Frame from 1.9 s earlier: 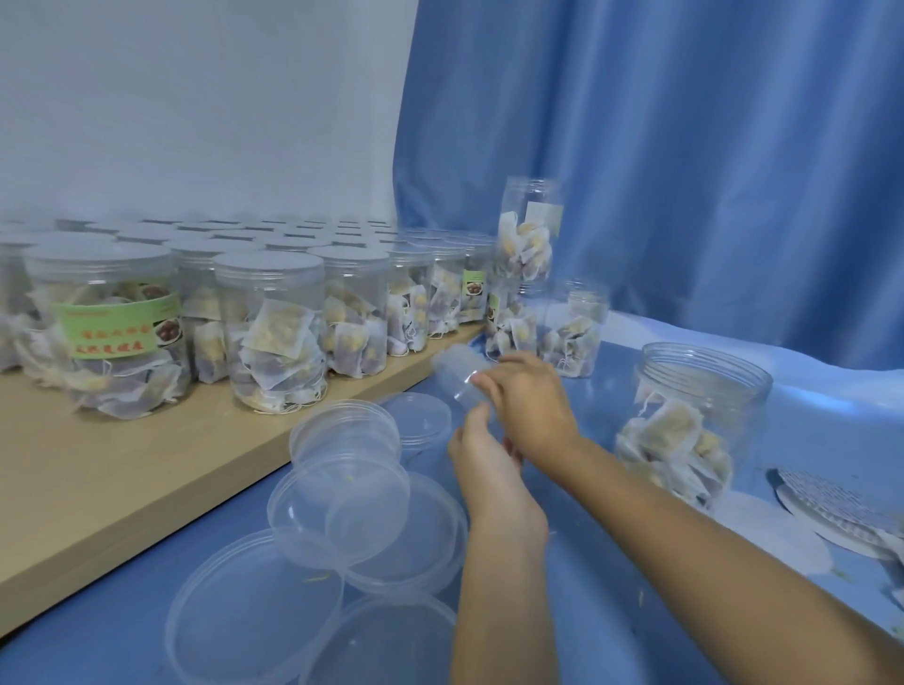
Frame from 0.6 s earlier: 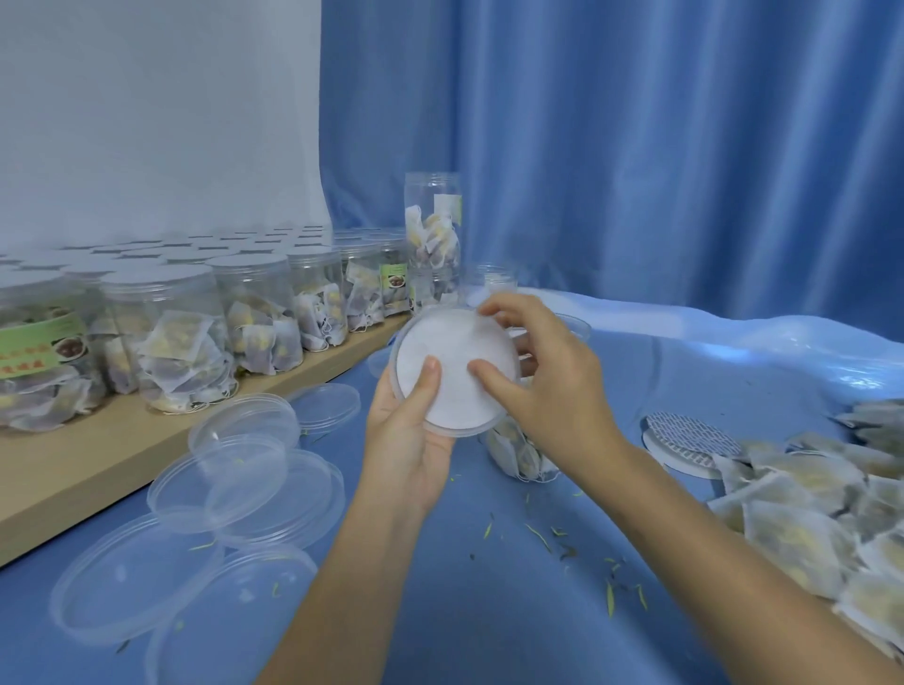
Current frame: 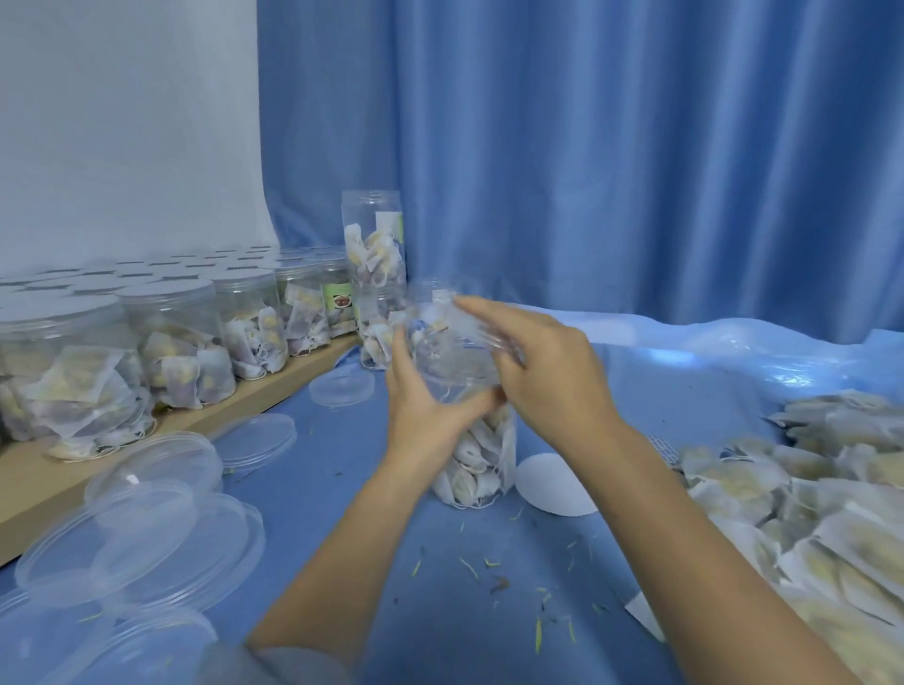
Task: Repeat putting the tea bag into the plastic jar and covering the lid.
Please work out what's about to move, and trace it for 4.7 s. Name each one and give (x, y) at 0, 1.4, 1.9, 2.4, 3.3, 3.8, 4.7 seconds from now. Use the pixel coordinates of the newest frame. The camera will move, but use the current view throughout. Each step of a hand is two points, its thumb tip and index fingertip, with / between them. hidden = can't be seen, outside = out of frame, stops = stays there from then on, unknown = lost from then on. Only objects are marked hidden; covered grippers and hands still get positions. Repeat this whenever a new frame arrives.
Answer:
clear plastic jar of tea bags: (470, 431) (476, 424) (476, 429) (477, 439) (47, 334) outside (2, 424)
clear plastic lid: (460, 333) (466, 352) (461, 355) (442, 350) outside outside outside
white round seal liner: (460, 331) (466, 346) (461, 349) (439, 344) outside outside outside
left hand: (512, 390)/(411, 319) (516, 433)/(453, 365) (517, 432)/(456, 365) (482, 387)/(436, 369) (141, 360)/(0, 269) outside (366, 299)/(345, 287)
right hand: (504, 348)/(457, 292) (461, 401)/(438, 336) (438, 385)/(419, 333) (411, 351)/(466, 342) outside/(69, 264) outside (326, 289)/(327, 283)

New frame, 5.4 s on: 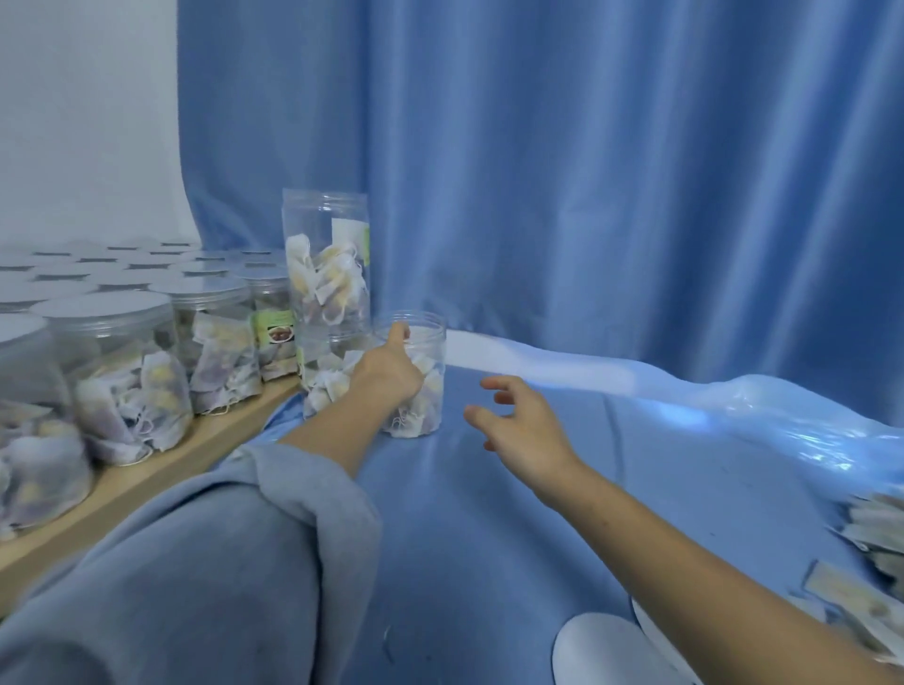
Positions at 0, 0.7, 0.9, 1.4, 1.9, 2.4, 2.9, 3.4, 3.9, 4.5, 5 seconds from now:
clear plastic jar of tea bags: (417, 374) (455, 538) (481, 677) outside stops
white tea bag: hidden hidden hidden hidden hidden outside outside outside outside outside (487, 587)
left hand: (414, 366)/(404, 333) (445, 437)/(427, 416) (458, 540)/(442, 513) outside outside outside outside outside outside outside outside/(407, 676)
right hand: (465, 407)/(477, 379) (462, 478)/(495, 396) (474, 582)/(513, 469) outside outside outside outside outside outside outside (524, 529)/(498, 497)

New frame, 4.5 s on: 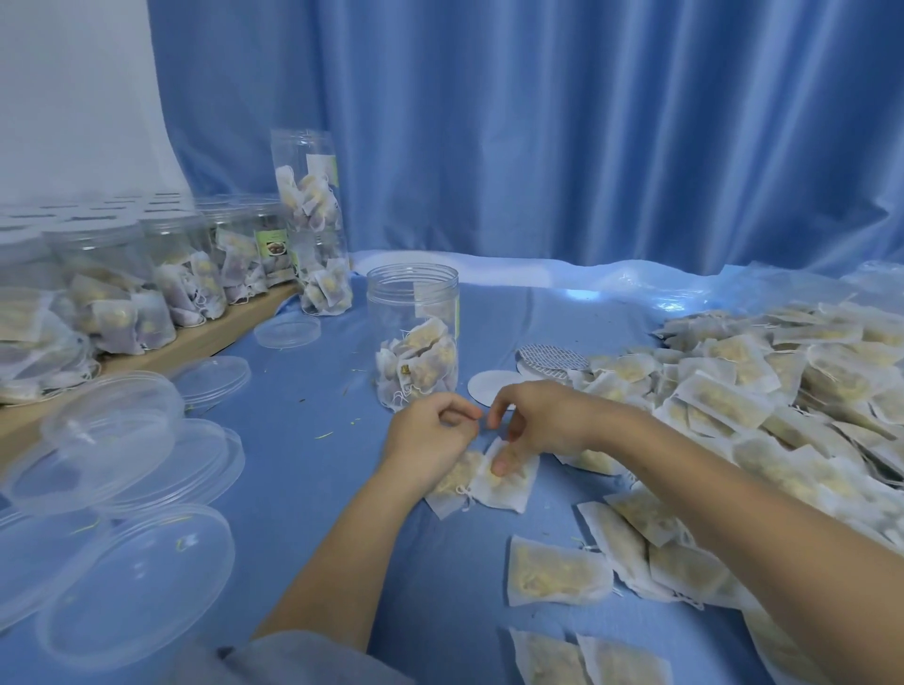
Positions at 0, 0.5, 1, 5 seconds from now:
clear plastic jar of tea bags: (415, 336) (415, 336) (415, 336) (451, 317)
clear plastic lid: (89, 463) (89, 463) (89, 463) (534, 241)
white round seal liner: (496, 386) (496, 386) (494, 386) (534, 242)
white tea bag: (506, 477) (424, 331) (424, 331) hidden
left hand: (471, 422)/(485, 417) (403, 384)/(385, 358) (420, 393)/(409, 370) (466, 252)/(447, 225)
right hand: (489, 472)/(483, 429) (428, 268)/(420, 266) (490, 391)/(515, 399) (528, 210)/(517, 232)

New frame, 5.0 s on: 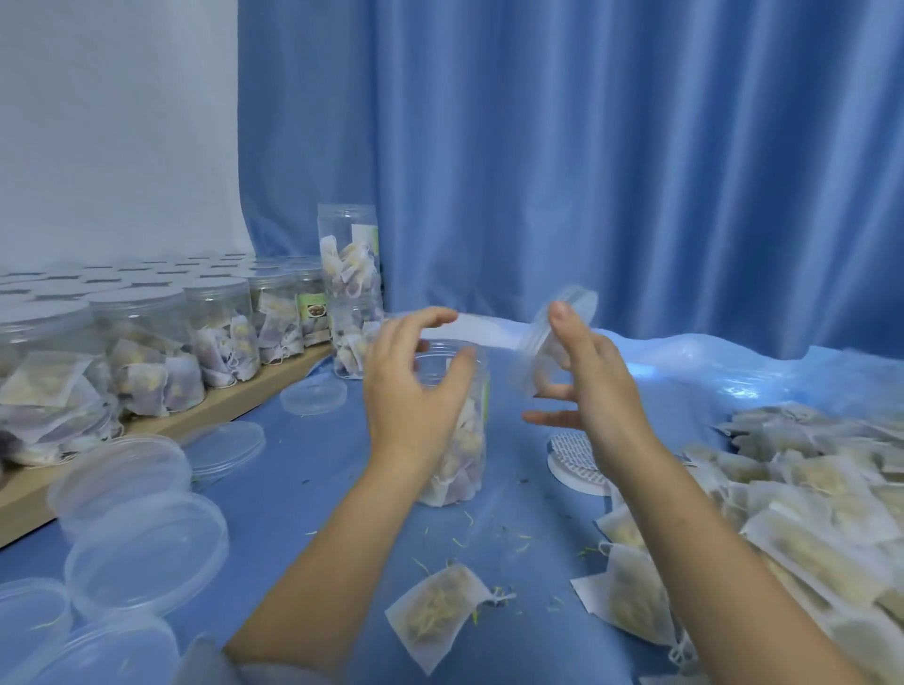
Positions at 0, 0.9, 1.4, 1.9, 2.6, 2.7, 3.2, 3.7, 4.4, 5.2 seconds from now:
clear plastic jar of tea bags: (452, 424) (438, 421) (433, 418) (432, 411) (269, 364) (175, 384) outside outside outside hidden
clear plastic lid: (555, 339) (486, 419) (483, 426) (470, 411) (125, 246) outside outside outside hidden hidden
white round seal liner: (557, 339) (493, 419) (484, 415) (476, 410) (132, 236) outside outside outside hidden hidden
left hand: (478, 345)/(459, 315) (440, 479)/(440, 374) (433, 455)/(447, 373) (432, 451)/(427, 365) (151, 409)/(142, 292) (11, 437)/outside outside outside (242, 250)/(244, 225) (348, 250)/(336, 218)
right hand: (546, 307)/(542, 321) (483, 471)/(483, 353) (475, 396)/(499, 424) (441, 447)/(480, 352) (67, 351)/(116, 326) outside outside outside (256, 249)/(232, 223) (380, 285)/(387, 266)

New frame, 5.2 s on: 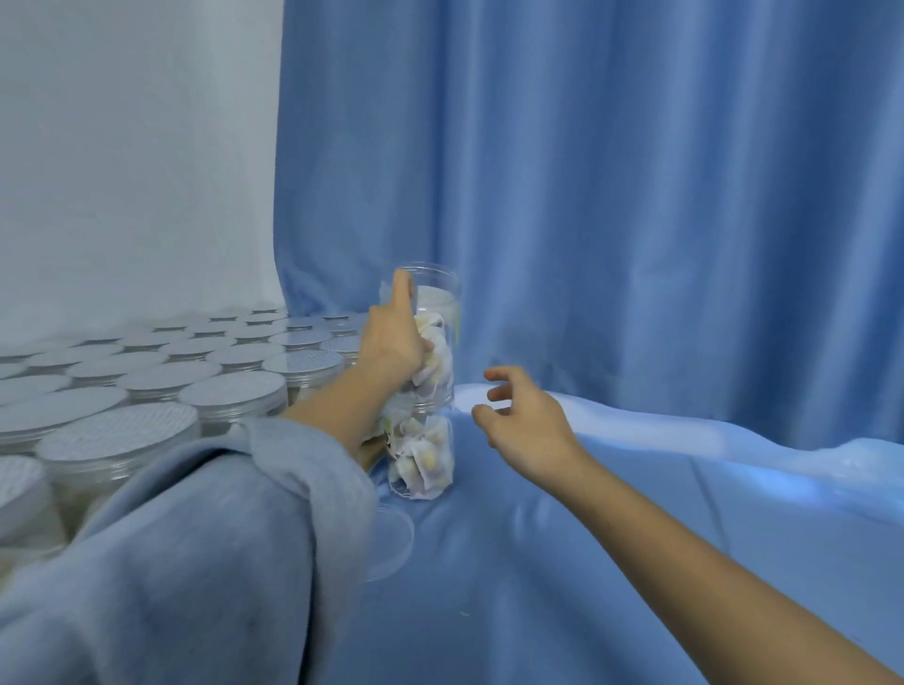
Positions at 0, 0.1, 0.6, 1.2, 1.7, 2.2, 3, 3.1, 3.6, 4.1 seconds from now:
clear plastic jar of tea bags: (425, 333) (425, 326) (604, 507) outside stops
left hand: (424, 339)/(410, 296) (425, 341)/(413, 300) (602, 485)/(539, 409) outside outside outside outside outside outside outside
right hand: (479, 401)/(483, 368) (475, 391)/(489, 339) (610, 492)/(599, 380) outside outside outside/(804, 628) outside outside outside outside

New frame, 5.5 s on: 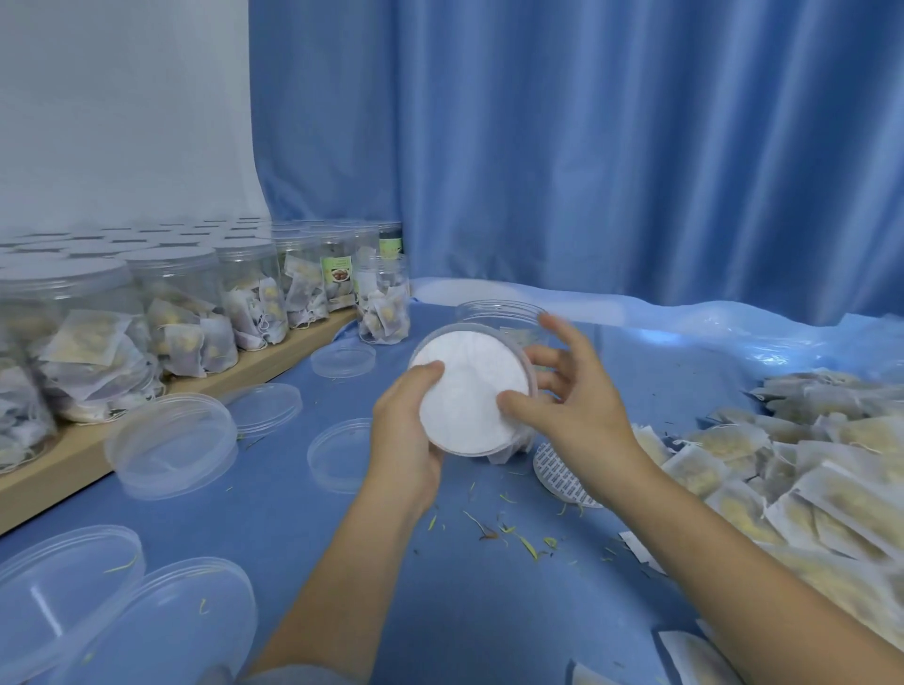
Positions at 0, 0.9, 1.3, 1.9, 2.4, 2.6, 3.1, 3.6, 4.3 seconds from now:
clear plastic jar of tea bags: (506, 332) (491, 381) (486, 385) (499, 387) (457, 285) (399, 270) outside outside outside
clear plastic lid: (472, 390) (475, 303) (476, 315) (495, 316) (487, 219) (422, 200) outside outside outside
white round seal liner: (472, 391) (474, 297) (475, 310) (495, 309) (490, 216) (426, 192) outside outside outside
left hand: (449, 364)/(461, 361) (529, 425)/(478, 388) (525, 429)/(479, 403) (527, 434)/(486, 384) (496, 347)/(399, 289) (442, 354)/(354, 277) outside outside (28, 285)/(13, 256)
right hand: (497, 396)/(527, 315) (469, 339)/(453, 305) (464, 322)/(465, 300) (493, 345)/(477, 313) (449, 239)/(454, 207) (384, 227)/(468, 141) outside outside outside

